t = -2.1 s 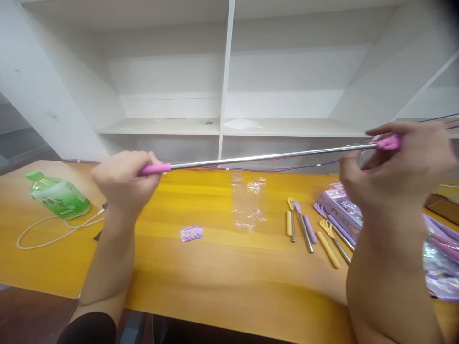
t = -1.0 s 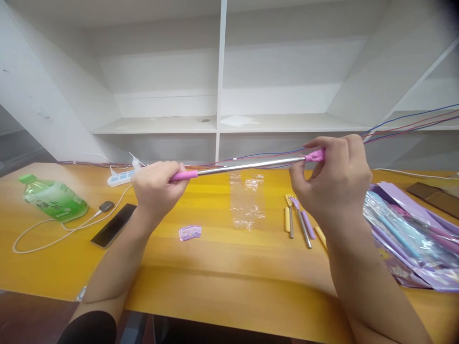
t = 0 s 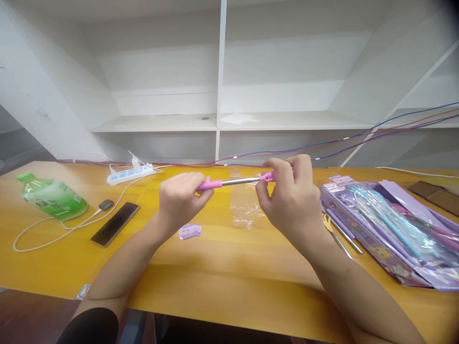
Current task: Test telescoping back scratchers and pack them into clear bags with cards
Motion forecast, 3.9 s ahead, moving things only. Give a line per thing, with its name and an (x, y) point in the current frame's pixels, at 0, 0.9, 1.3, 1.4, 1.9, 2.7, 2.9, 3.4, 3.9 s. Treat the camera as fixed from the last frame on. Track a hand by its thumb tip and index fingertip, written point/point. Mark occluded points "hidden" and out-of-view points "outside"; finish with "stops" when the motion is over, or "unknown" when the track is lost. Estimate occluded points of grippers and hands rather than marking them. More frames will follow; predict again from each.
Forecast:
pink telescoping back scratcher: (231, 183) (228, 183) (223, 186) (221, 186) (221, 181) (217, 163) (217, 163) (220, 156) (220, 153)
left hand: (207, 179)/(197, 197) (207, 178)/(196, 196) (204, 180)/(192, 193) (201, 179)/(189, 191) (189, 172)/(187, 186) (158, 152)/(154, 168) (157, 152)/(152, 167) (140, 148)/(135, 164) (132, 148)/(126, 162)
right hand: (267, 178)/(264, 168) (260, 181)/(263, 174) (261, 189)/(258, 183) (263, 193)/(257, 189) (266, 188)/(254, 185) (296, 171)/(275, 159) (293, 170)/(273, 160) (310, 158)/(291, 152) (322, 155)/(304, 148)

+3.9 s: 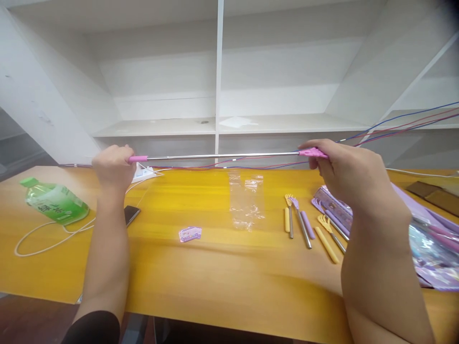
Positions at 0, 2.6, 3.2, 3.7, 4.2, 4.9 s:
pink telescoping back scratcher: (219, 156) (268, 150) (243, 154) (241, 157) (233, 160) (234, 172)
left hand: (134, 152)/(127, 165) (101, 157)/(99, 166) (137, 154)/(133, 167) (140, 155)/(135, 170) (141, 155)/(135, 173) (171, 166)/(166, 183)

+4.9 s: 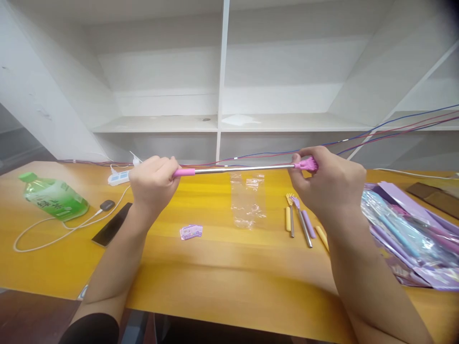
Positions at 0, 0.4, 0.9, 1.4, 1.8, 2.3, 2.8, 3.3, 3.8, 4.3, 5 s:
pink telescoping back scratcher: (238, 169) (238, 169) (223, 186) (223, 186) (233, 168) (262, 178) (251, 187) (272, 164) (299, 164) (360, 162) (299, 175)
clear plastic bag: (239, 198) (239, 198) (239, 198) (239, 198) (239, 198) (239, 198) (239, 198) (251, 187) (266, 180) (301, 165) (256, 175)
left hand: (174, 162)/(169, 180) (170, 163)/(166, 180) (197, 173)/(192, 191) (198, 174)/(190, 191) (219, 184)/(211, 193) (231, 201)/(224, 206) (224, 198)/(217, 206) (231, 197)/(228, 201) (241, 230)/(243, 222) (246, 207)/(252, 202) (238, 208)/(236, 214)
right hand: (294, 161)/(294, 159) (297, 160)/(297, 157) (255, 182)/(258, 186) (253, 184)/(256, 185) (263, 168)/(261, 165) (252, 175)/(259, 184) (244, 195)/(248, 190) (256, 177)/(255, 158) unknown

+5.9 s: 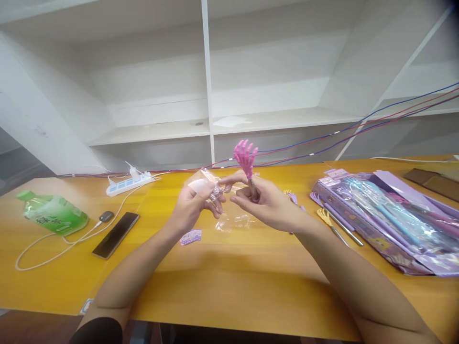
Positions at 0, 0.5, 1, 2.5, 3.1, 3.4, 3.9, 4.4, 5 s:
pink telescoping back scratcher: (252, 186) (241, 190) (240, 190) (238, 193) (221, 177) (219, 179) (210, 182) (196, 177) (182, 180)
clear plastic bag: (204, 185) (182, 170) (179, 168) (200, 178) (171, 167) (165, 170) (169, 172) (166, 168) (169, 174)
left hand: (217, 184)/(221, 195) (197, 171)/(203, 173) (191, 169)/(196, 171) (217, 182)/(224, 186) (199, 169)/(204, 170) (202, 172)/(209, 171) (228, 189)/(235, 189) (199, 168)/(209, 170) (215, 179)/(226, 185)
right hand: (229, 197)/(221, 186) (240, 194)/(246, 211) (237, 189)/(230, 200) (235, 197)/(244, 206) (243, 184)/(244, 193) (239, 185)/(239, 192) (233, 189)/(229, 171) (235, 189)/(236, 180) (231, 189)/(227, 191)

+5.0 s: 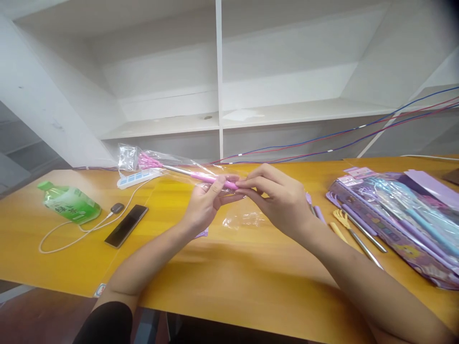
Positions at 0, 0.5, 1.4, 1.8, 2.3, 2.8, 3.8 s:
pink telescoping back scratcher: (190, 174) (188, 168) (202, 167) stops
clear plastic bag: (178, 167) (178, 162) (194, 161) stops
left hand: (225, 174)/(236, 181) (224, 174)/(236, 183) (236, 187)/(237, 190) (237, 187)/(239, 195) (246, 207)/(243, 201) (245, 210)/(244, 201) (242, 209)/(236, 214)
right hand: (242, 185)/(237, 187) (241, 210)/(237, 187) (237, 195)/(237, 201) (238, 194)/(239, 200) (239, 196)/(244, 199) (234, 206)/(259, 205) (234, 200)/(240, 214)

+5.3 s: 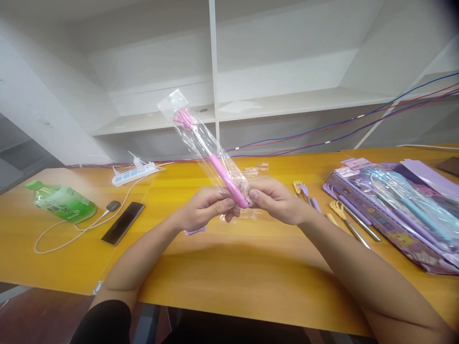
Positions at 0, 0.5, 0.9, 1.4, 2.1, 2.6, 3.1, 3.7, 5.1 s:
pink telescoping back scratcher: (212, 157) (205, 172) (197, 194) (195, 201) (183, 200) (185, 203) (188, 203) (191, 205) (224, 226)
clear plastic bag: (206, 149) (200, 164) (191, 181) (194, 187) (182, 186) (185, 186) (189, 188) (195, 189) (226, 208)
small purple card: (197, 230) (197, 230) (197, 230) (197, 230) (200, 225) (207, 218) (210, 229) (211, 237) (245, 180)
left hand: (235, 202)/(239, 215) (204, 159)/(210, 168) (183, 145)/(185, 157) (200, 157)/(198, 152) (184, 149)/(187, 155) (187, 150)/(190, 158) (193, 153)/(195, 162) (199, 157)/(201, 165) (234, 192)/(240, 193)
right hand: (249, 194)/(244, 214) (236, 212)/(241, 220) (228, 230)/(233, 231) (205, 232)/(197, 224) (206, 229)/(202, 220) (216, 203)/(212, 208) (217, 253)/(216, 228) (216, 246)/(215, 232) (245, 187)/(239, 183)

